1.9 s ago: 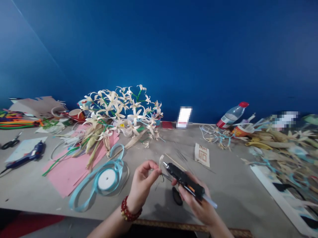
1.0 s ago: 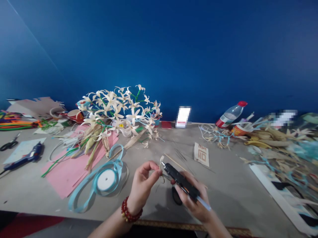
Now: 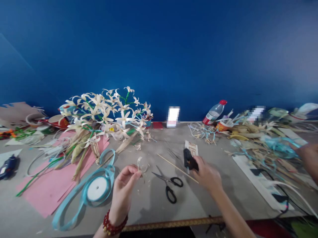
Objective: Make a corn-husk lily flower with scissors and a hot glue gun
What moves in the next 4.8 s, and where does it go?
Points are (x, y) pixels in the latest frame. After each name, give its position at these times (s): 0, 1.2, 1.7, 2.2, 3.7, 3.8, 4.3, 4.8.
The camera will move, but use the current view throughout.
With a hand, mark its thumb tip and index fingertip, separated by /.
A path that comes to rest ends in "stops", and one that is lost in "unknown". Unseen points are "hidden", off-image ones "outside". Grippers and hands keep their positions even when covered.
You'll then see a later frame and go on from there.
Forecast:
black hot glue gun: (189, 160) (185, 144) (185, 158) stops
small corn-husk lily on a thin stem: (141, 167) (142, 165) (140, 167) (128, 167) (127, 170) (127, 169) (129, 166) (145, 168)
curled corn-husk petal: hidden hidden hidden hidden (136, 156) (135, 156) (136, 158) (145, 167)
small printed cardboard piece: (192, 148) (175, 145) stops
left hand: (139, 171)/(137, 175) (140, 170)/(137, 174) (139, 171)/(137, 174) (126, 172)/(125, 177) (126, 176)/(124, 181) (126, 176)/(125, 180) (129, 172)/(128, 173) (144, 172)/(143, 174)
right hand: (195, 168)/(192, 160) (187, 150)/(186, 145) (191, 157)/(186, 149) (141, 150)/(139, 152) (139, 157)/(135, 159) (139, 158)/(135, 160) (136, 161)/(137, 161) (148, 171)/(151, 172)

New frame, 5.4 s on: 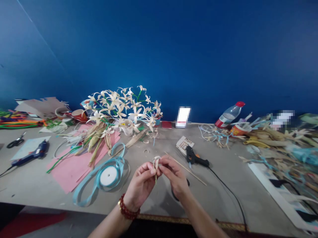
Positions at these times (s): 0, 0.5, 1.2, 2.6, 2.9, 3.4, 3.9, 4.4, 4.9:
small corn-husk lily on a thin stem: (157, 165) (157, 167) (160, 166) (160, 167) (160, 168) (163, 172) stops
curled corn-husk petal: (158, 161) (162, 167) (163, 164) (161, 163) (162, 167) (165, 178) stops
left hand: (156, 170)/(153, 174) (156, 170)/(154, 176) (159, 171)/(157, 174) (159, 172)/(156, 175) (158, 172)/(157, 175) (160, 173)/(161, 175) (160, 176)/(162, 177) (159, 177)/(162, 180) (158, 176)/(160, 178)
right hand: (161, 166)/(157, 163) (160, 169)/(160, 168) (165, 164)/(163, 164) (163, 164)/(162, 157) (167, 166)/(168, 161) (164, 173)/(162, 172) (164, 173)/(163, 177) (165, 174)/(163, 178) (166, 175)/(163, 174)

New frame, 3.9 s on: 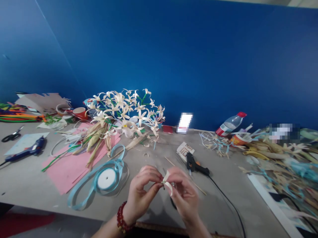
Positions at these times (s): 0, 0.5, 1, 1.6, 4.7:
small corn-husk lily on a thin stem: (165, 180) (166, 181) (165, 181) (159, 172) (155, 168)
curled corn-husk petal: (169, 187) (169, 188) (169, 187) (162, 171) hidden
left hand: (163, 183)/(165, 185) (162, 184)/(165, 188) (161, 183)/(163, 186) (157, 176)/(155, 180) (152, 174)/(150, 176)
right hand: (167, 181)/(167, 185) (168, 182)/(167, 186) (169, 183)/(167, 182) (159, 183)/(158, 180) (212, 168)/(211, 161)

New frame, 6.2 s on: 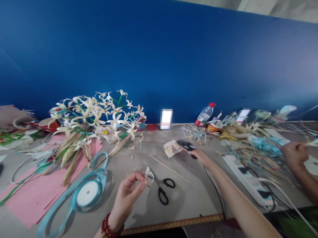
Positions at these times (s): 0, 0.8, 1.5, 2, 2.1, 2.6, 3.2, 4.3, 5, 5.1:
black hot glue gun: (187, 146) (160, 194) (157, 193) (155, 193) (155, 193) (155, 193) (154, 192) (178, 162) (169, 167) (169, 167)
small corn-husk lily on a thin stem: (149, 175) (146, 171) (145, 171) (145, 171) (146, 171) (145, 170) (145, 170) (120, 167) (118, 172) (116, 172)
left hand: (145, 181)/(144, 184) (142, 176)/(142, 180) (140, 177)/(141, 181) (141, 178)/(141, 182) (141, 177)/(141, 182) (140, 177)/(141, 181) (141, 177)/(141, 181) (118, 173)/(116, 175) (115, 178)/(114, 181) (113, 179)/(112, 183)
right hand: (188, 150)/(184, 148) (166, 204)/(159, 186) (162, 204)/(157, 187) (162, 202)/(157, 187) (162, 202)/(157, 186) (162, 202)/(157, 188) (161, 202)/(157, 186) (184, 169)/(182, 162) (129, 155)/(131, 155) (127, 153)/(130, 155)

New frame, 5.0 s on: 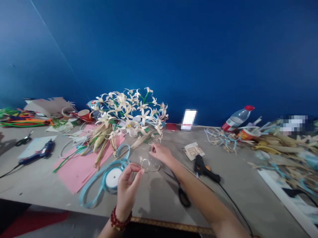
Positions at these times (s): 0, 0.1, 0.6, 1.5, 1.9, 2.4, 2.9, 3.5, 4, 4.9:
small corn-husk lily on a thin stem: (144, 165) (142, 164) (157, 164) (168, 168) (168, 168) (169, 168) (170, 167) (170, 169) (171, 169) (165, 170)
curled corn-husk petal: (151, 149) (150, 149) (164, 161) (170, 165) (170, 164) (168, 165) (167, 167) (168, 169) (170, 170) (165, 175)
left hand: (141, 169)/(140, 172) (139, 170)/(138, 173) (154, 168)/(153, 172) (166, 171)/(165, 175) (166, 171)/(165, 175) (166, 172)/(165, 175) (166, 172)/(164, 176) (166, 173)/(165, 177) (166, 174)/(165, 178) (161, 172)/(162, 176)
right hand: (149, 150)/(151, 151) (148, 148)/(151, 150) (165, 159)/(167, 159) (175, 165)/(174, 166) (174, 165)/(173, 166) (172, 165)/(172, 166) (172, 167)/(174, 161) (173, 167)/(173, 160) (174, 168)/(174, 160) (183, 175)/(182, 163)

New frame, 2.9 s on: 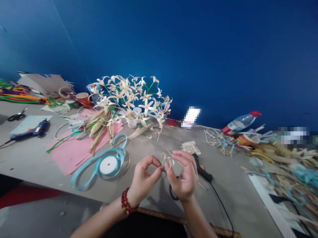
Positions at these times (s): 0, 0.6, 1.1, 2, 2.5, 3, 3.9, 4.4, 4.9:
small corn-husk lily on a thin stem: (167, 162) (167, 164) (168, 164) (161, 164) (160, 168) (159, 170) (158, 167) (162, 171) (164, 168)
curled corn-husk petal: (167, 163) (168, 164) (170, 165) (164, 170) (166, 179) (166, 183) hidden hidden hidden
left hand: (162, 166)/(160, 170) (162, 167)/(160, 171) (162, 168)/(161, 172) (158, 166)/(158, 170) (153, 167)/(158, 170) (152, 170)/(156, 173) (155, 170)/(154, 174) (161, 175)/(159, 178) (164, 176)/(163, 177)
right hand: (170, 163)/(172, 157) (170, 163)/(172, 155) (171, 163)/(172, 155) (179, 171)/(180, 159) (181, 169)/(177, 175) (204, 172)/(199, 171) (172, 175)/(169, 172) (163, 179)/(161, 178) (164, 180)/(161, 188)

